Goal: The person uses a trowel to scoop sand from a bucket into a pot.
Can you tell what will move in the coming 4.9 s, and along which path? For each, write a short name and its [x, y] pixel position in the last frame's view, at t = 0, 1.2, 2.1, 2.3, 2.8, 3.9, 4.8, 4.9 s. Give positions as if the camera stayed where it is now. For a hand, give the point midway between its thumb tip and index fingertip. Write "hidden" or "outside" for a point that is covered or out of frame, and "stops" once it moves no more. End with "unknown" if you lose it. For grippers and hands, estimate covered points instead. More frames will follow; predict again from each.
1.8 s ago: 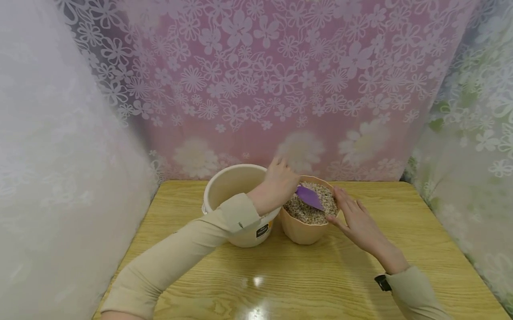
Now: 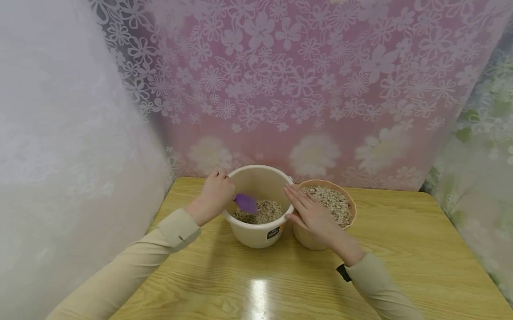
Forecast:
purple trowel with pink handle: [242, 202] [260, 206] [250, 189] [246, 190] [243, 196] [240, 199] [258, 186] [264, 184]
left hand: [235, 192] [256, 200] [240, 188] [235, 190] [232, 198] [228, 202] [244, 189] [251, 186]

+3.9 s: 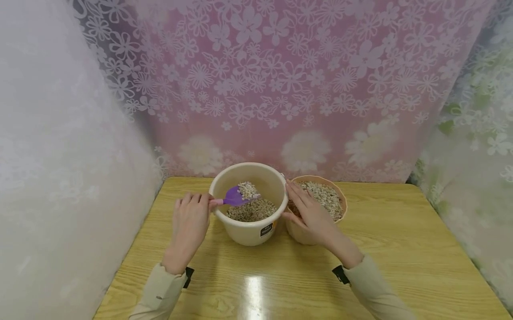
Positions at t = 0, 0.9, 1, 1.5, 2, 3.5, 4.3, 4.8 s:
purple trowel with pink handle: [232, 197] [249, 184] [255, 181] [290, 190] [309, 198] [265, 175] [234, 201] [237, 209]
left hand: [220, 202] [236, 188] [242, 185] [273, 188] [300, 192] [247, 175] [228, 195] [237, 191]
right hand: [291, 198] [341, 204] [341, 204] unknown

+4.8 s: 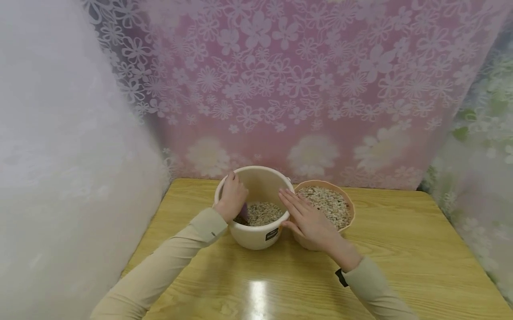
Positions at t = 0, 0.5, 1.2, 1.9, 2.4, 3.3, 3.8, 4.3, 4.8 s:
purple trowel with pink handle: [243, 212] [258, 205] [261, 206] [243, 196] [240, 197] [251, 187] [285, 180] [304, 191] [309, 190]
left hand: [243, 194] [254, 193] [251, 200] [233, 196] [227, 198] [239, 190] [268, 178] [289, 185] [300, 187]
right hand: [286, 208] [285, 208] [285, 208] [286, 208] [288, 207] [350, 210] stops

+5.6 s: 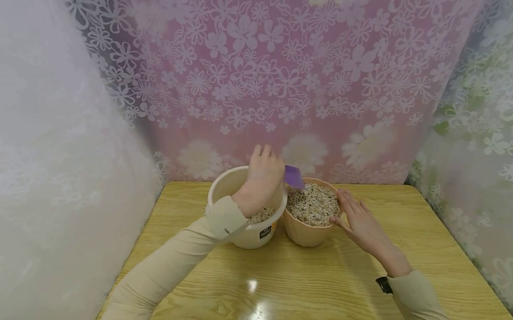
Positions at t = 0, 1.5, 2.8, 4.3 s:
purple trowel with pink handle: [291, 175] [237, 212] [254, 204] [231, 204]
left hand: [279, 171] [236, 195] [248, 199] [217, 202]

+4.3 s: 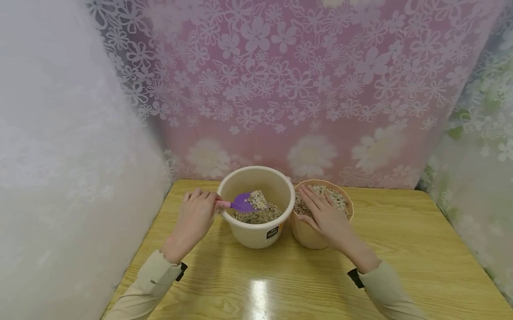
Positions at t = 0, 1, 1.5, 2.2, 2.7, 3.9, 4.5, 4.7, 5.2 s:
purple trowel with pink handle: [240, 204] [266, 185] [302, 191] [310, 197] [307, 193] [305, 177] [264, 177] [250, 188] [243, 209]
left hand: [226, 202] [253, 183] [285, 187] [303, 192] [299, 181] [293, 170] [250, 174] [239, 182] [241, 194]

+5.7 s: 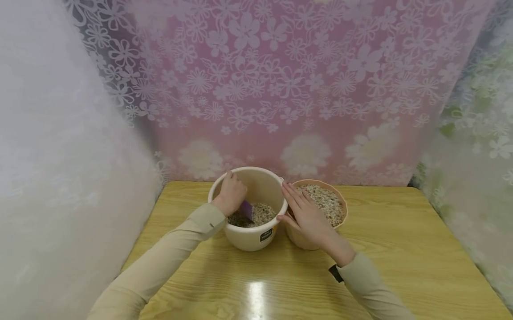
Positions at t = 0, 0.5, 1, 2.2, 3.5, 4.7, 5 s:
purple trowel with pink handle: [245, 209] [254, 210] [254, 206] [237, 203] [246, 192] [313, 198] [316, 200]
left hand: [242, 195] [249, 200] [247, 201] [227, 202] [235, 191] [305, 188] [311, 189]

